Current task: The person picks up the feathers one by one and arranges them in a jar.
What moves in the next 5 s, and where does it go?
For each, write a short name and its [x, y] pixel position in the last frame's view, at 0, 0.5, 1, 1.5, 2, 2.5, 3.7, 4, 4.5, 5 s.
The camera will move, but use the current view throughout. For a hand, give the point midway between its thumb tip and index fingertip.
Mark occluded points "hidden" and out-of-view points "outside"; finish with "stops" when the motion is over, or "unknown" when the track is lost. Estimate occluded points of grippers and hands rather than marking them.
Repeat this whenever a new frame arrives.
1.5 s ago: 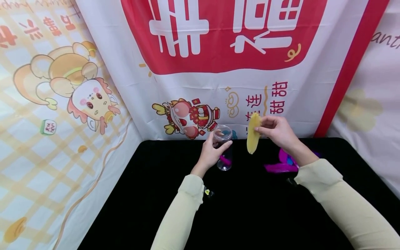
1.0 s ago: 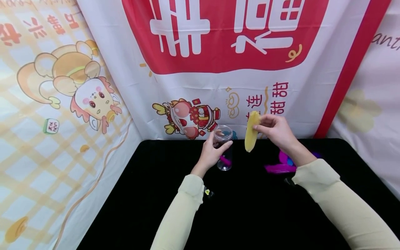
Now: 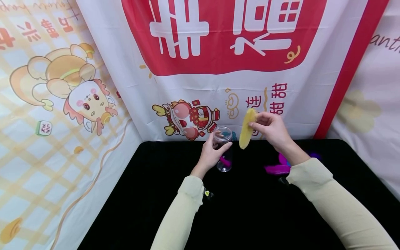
yellow feather: [248, 128] [245, 126] [243, 122] [240, 119] [238, 117] [235, 117] [229, 121] [228, 121] [227, 123] [226, 126]
right hand: [246, 122] [244, 119] [243, 116] [240, 113] [237, 111] [234, 111] [227, 115] [227, 116] [225, 118] [224, 121]

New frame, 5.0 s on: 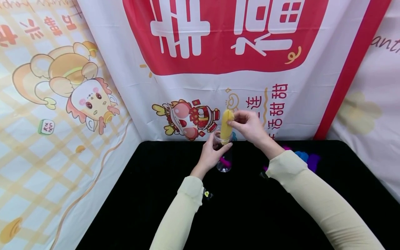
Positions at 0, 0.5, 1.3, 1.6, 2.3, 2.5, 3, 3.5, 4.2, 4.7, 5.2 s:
yellow feather: [226, 126] [226, 129] [222, 159] stops
right hand: [224, 121] [223, 123] [224, 127] [224, 127] [228, 128] [231, 129] [243, 134] [252, 145] [261, 157] [265, 160] [268, 167]

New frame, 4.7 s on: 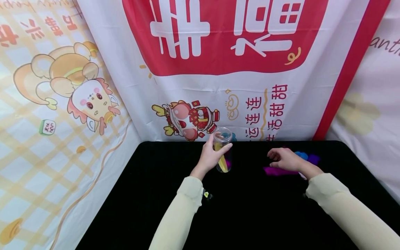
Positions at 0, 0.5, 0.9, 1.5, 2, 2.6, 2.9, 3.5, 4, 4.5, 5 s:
broad magenta feather: [280, 172] [280, 172] [274, 171] [274, 172] [275, 172] [280, 173] [277, 174] [271, 169] [265, 163] [264, 161] [263, 158]
right hand: [265, 161] [268, 167] [268, 169] [269, 171] [269, 171] [268, 169] [267, 168] [265, 162] [265, 157] [263, 154] [261, 149]

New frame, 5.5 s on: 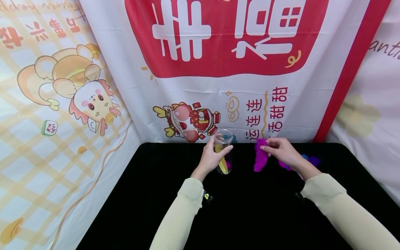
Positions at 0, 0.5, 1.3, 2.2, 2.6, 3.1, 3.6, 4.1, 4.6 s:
broad magenta feather: [261, 156] [259, 154] [256, 150] [250, 147] [247, 144] [246, 140] [243, 136] [240, 129] [237, 122]
right hand: [258, 148] [255, 147] [253, 143] [247, 140] [243, 136] [242, 132] [240, 128] [237, 121] [236, 117]

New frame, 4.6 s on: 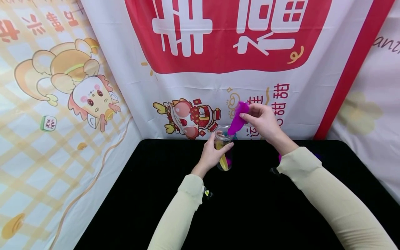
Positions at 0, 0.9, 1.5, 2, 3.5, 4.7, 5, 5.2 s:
broad magenta feather: [238, 119] [228, 123] [226, 129] [225, 137] [225, 157] stops
right hand: [237, 114] [226, 118] [222, 123] [221, 125] [232, 128] [254, 137] [259, 139] [264, 142]

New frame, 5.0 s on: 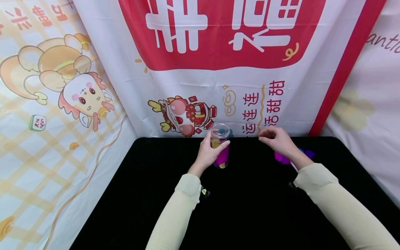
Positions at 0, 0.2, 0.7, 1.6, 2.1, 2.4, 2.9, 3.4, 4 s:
right hand: [255, 137] [260, 139] [272, 143] [281, 149] [280, 150] [279, 151] [278, 154] [275, 154] [270, 157]

